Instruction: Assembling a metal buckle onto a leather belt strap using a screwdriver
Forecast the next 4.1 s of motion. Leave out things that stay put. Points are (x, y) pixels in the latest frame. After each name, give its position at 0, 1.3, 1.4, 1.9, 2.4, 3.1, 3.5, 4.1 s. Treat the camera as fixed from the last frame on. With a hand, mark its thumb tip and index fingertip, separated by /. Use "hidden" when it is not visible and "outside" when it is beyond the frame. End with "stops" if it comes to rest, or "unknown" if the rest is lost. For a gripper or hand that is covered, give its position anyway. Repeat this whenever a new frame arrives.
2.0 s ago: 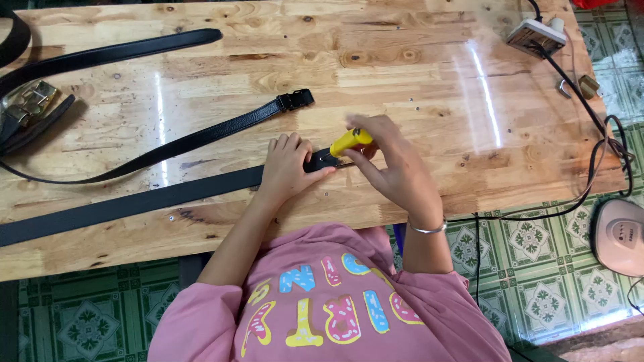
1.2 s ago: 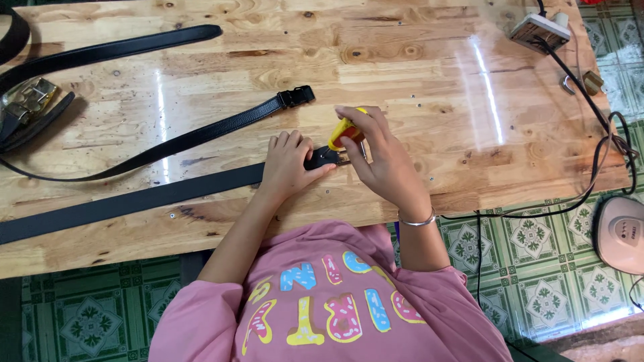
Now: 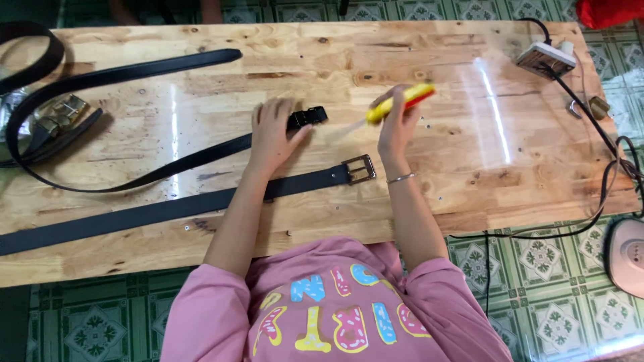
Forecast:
yellow and red screwdriver: (384, 110) (369, 110) (369, 110) (367, 109) (371, 110) (371, 112) (371, 103) (370, 109)
left hand: (313, 125)/(294, 102) (311, 134)/(308, 118) (312, 134)/(308, 118) (312, 134)/(309, 120) (319, 137)/(313, 121) stops
right hand: (399, 88)/(391, 92) (384, 89)/(377, 100) (383, 88)/(376, 99) (363, 98)/(357, 106) (375, 97)/(368, 105) (374, 96)/(369, 108) (387, 95)/(372, 96) (383, 92)/(372, 100)

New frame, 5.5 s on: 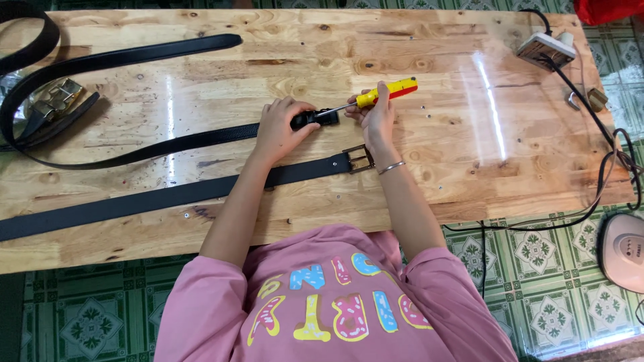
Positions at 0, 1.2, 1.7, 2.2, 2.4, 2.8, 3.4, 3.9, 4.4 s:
glossy black belt with black buckle: (162, 148) (162, 169) (164, 164) stops
left hand: (319, 124)/(314, 110) (318, 127)/(309, 118) (319, 126)/(306, 120) (320, 127)/(314, 115) (324, 132)/(317, 104) (300, 138)/(291, 123) (302, 138)/(293, 123) stops
right hand: (382, 82)/(365, 92) (364, 86)/(363, 93) stops

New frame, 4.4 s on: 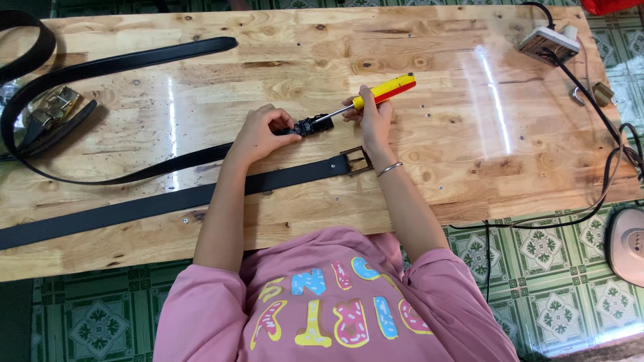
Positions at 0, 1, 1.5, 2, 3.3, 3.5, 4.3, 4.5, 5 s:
yellow and red screwdriver: (370, 98) (368, 98) (388, 95) (392, 93) (394, 93) (394, 92) (394, 92) (395, 92) (373, 97)
glossy black belt with black buckle: (163, 167) (168, 167) (171, 167) (168, 166) (171, 163) (171, 162) (176, 160) stops
left hand: (300, 140)/(293, 129) (307, 129)/(305, 127) (312, 131)/(307, 124) (310, 129)/(307, 121) (308, 128)/(300, 120) (311, 128)/(301, 118) (318, 132)/(310, 120) (317, 132)/(309, 117) (316, 130)/(314, 122)
right hand: (362, 87)/(363, 93) (356, 89)/(358, 94) (387, 81)/(385, 90) (394, 79)/(391, 87) (394, 79)/(393, 87) (394, 78)/(393, 86) (394, 78)/(393, 86) (395, 78)/(394, 86) (364, 86)/(363, 93)

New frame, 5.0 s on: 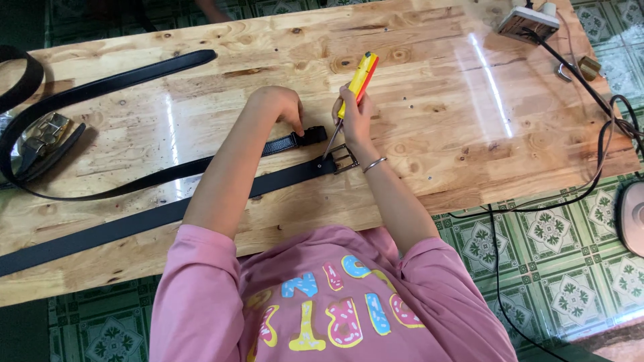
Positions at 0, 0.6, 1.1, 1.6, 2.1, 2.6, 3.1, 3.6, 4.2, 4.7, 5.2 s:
yellow and red screwdriver: (352, 97) (342, 104) (341, 113) (333, 124) (338, 130) (331, 121) (324, 116) (324, 105) (328, 113) (327, 116) (301, 108)
left hand: (301, 134)/(299, 126) (281, 102)/(284, 96) (324, 178)/(316, 151) (323, 168)/(313, 147) (320, 168)/(312, 147) (321, 169)/(311, 147) (323, 170)/(311, 148) (323, 167)/(313, 146) (323, 168)/(312, 147) (320, 150)/(325, 142) (319, 146)/(311, 146)
right hand: (342, 86)/(342, 93) (326, 103)/(330, 108) (322, 119)/(325, 120) (315, 127)/(323, 124) (318, 132)/(326, 126) (307, 128)/(323, 121) (312, 131)/(323, 110) (316, 119)/(337, 96) (318, 121)/(328, 106) (339, 123)/(315, 110) (298, 136)/(326, 103)

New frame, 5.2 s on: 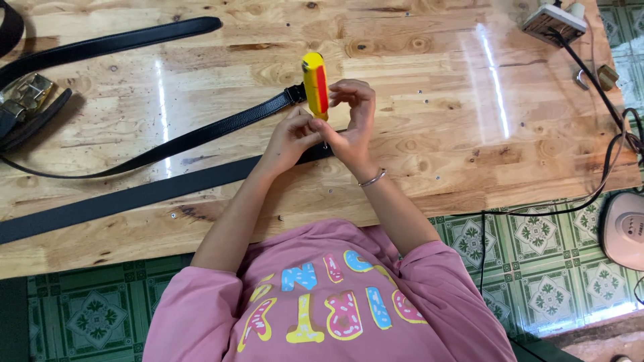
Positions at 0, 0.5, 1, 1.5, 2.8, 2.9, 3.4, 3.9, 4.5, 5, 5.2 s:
yellow and red screwdriver: (317, 90) (344, 110) (349, 111) (355, 109) (356, 101) (356, 104) (355, 99) (356, 111) (337, 110) (348, 113) (350, 111)
left hand: (328, 133)/(319, 133) (339, 146)/(327, 136) (336, 161)/(320, 136) (336, 160)/(327, 133) (339, 157)/(326, 130) (339, 157)/(327, 131) (343, 152)/(331, 128) (324, 152)/(321, 129) stops
right hand: (312, 121)/(344, 88) (316, 120)/(350, 104) (349, 125)/(358, 93) (351, 119)/(360, 92) (340, 106)/(364, 86) (348, 115)/(356, 85) (351, 103)/(363, 89) (356, 121)/(352, 96) (323, 121)/(339, 105) (315, 118)/(339, 110) (317, 121)/(361, 112)

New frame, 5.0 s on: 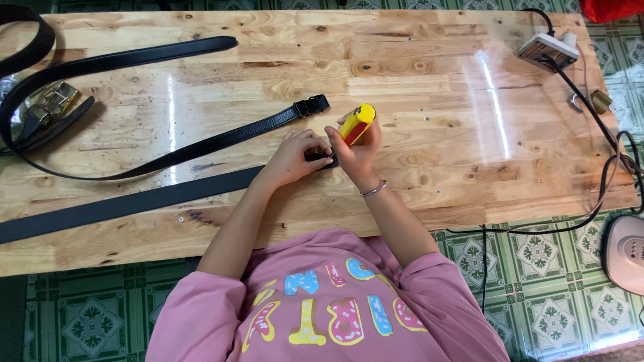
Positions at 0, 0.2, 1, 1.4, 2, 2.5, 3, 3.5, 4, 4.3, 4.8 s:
right hand: (324, 129)/(347, 123) (326, 132)/(368, 124) (334, 127)/(363, 107) (338, 139)/(348, 123) (355, 135)/(352, 113) (357, 132)/(361, 112) (328, 128)/(359, 109) (337, 127)/(375, 108) (335, 117)/(382, 98) (334, 121)/(367, 100) (355, 131)/(364, 102)

